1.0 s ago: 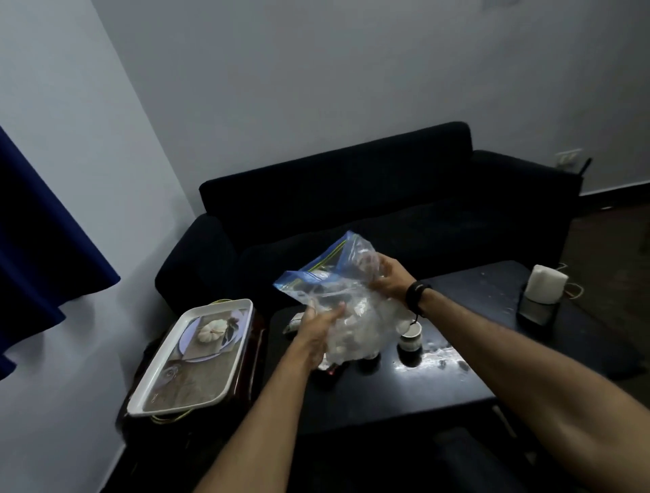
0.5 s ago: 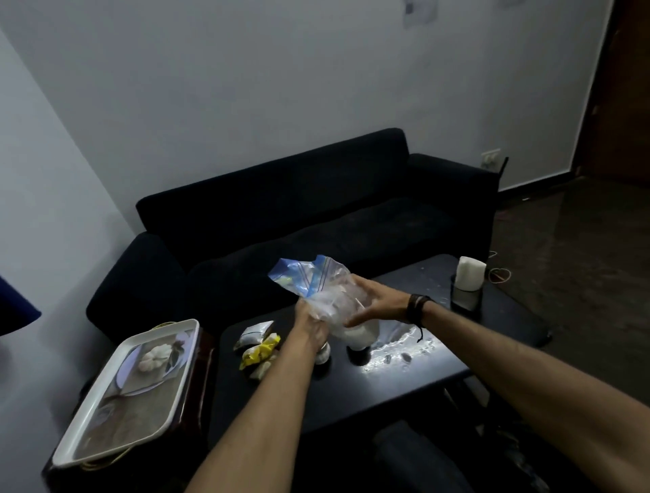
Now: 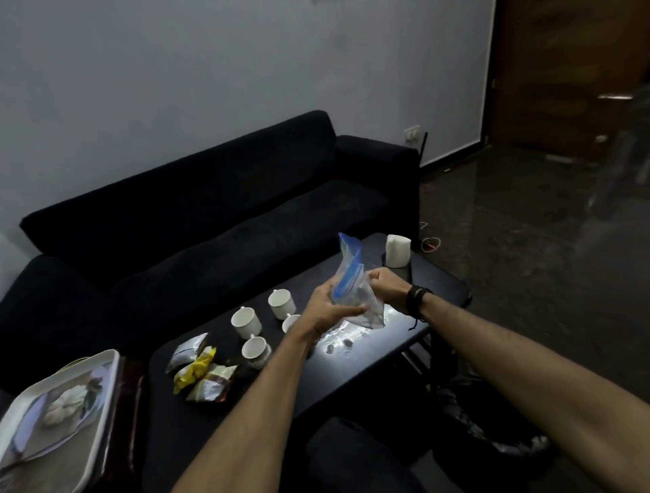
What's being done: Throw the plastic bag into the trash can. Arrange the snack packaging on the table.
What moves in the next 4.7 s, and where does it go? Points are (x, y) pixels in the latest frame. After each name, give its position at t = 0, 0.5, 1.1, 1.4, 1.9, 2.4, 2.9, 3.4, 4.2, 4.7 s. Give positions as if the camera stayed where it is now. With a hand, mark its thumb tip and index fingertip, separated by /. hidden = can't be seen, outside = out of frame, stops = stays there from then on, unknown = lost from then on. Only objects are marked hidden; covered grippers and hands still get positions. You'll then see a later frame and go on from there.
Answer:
clear plastic zip bag with blue seal: (355, 288) (428, 299) (509, 386) (493, 393) (484, 386) (494, 398) (489, 395) (488, 409) hidden hidden
left hand: (367, 310)/(357, 281) (422, 299)/(416, 300) (460, 394)/(443, 380) (462, 407)/(446, 390) (459, 391)/(445, 374) (445, 407)/(431, 390) (441, 403)/(428, 383) (377, 356)/(362, 331) (172, 272)/(131, 249) (157, 240)/(123, 223)
right hand: (361, 292)/(359, 297) (431, 308)/(425, 288) (517, 391)/(533, 379) (501, 387)/(541, 387) (477, 388)/(488, 371) (498, 412)/(504, 406) (490, 411)/(493, 397) (427, 320)/(428, 304) (214, 238)/(223, 201) (193, 208)/(202, 180)

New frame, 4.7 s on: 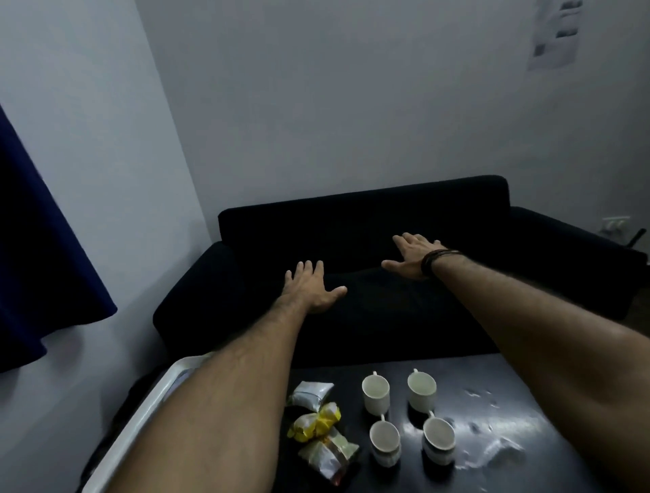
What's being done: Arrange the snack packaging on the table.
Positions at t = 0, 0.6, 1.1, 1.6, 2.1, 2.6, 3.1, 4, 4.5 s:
yellow snack packet: (315, 422) (315, 422) (315, 422) (315, 422) (315, 422) (315, 422) (315, 422) (297, 422) (288, 444)
orange and silver snack packet: (330, 454) (330, 454) (330, 454) (330, 454) (330, 454) (330, 454) (330, 454) (328, 438) (319, 449)
left hand: (343, 286)/(317, 258) (314, 70)/(284, 55) outside outside (308, 20)/(277, 12) (321, 182)/(293, 174) (320, 324)/(294, 317) (283, 417)/(284, 423) (276, 437)/(262, 434)
right hand: (382, 263)/(395, 235) (358, 64)/(375, 51) outside outside (338, 14)/(359, 11) (348, 178)/(363, 172) (335, 332)/(353, 321) (328, 442)/(343, 429) (327, 455)/(323, 447)

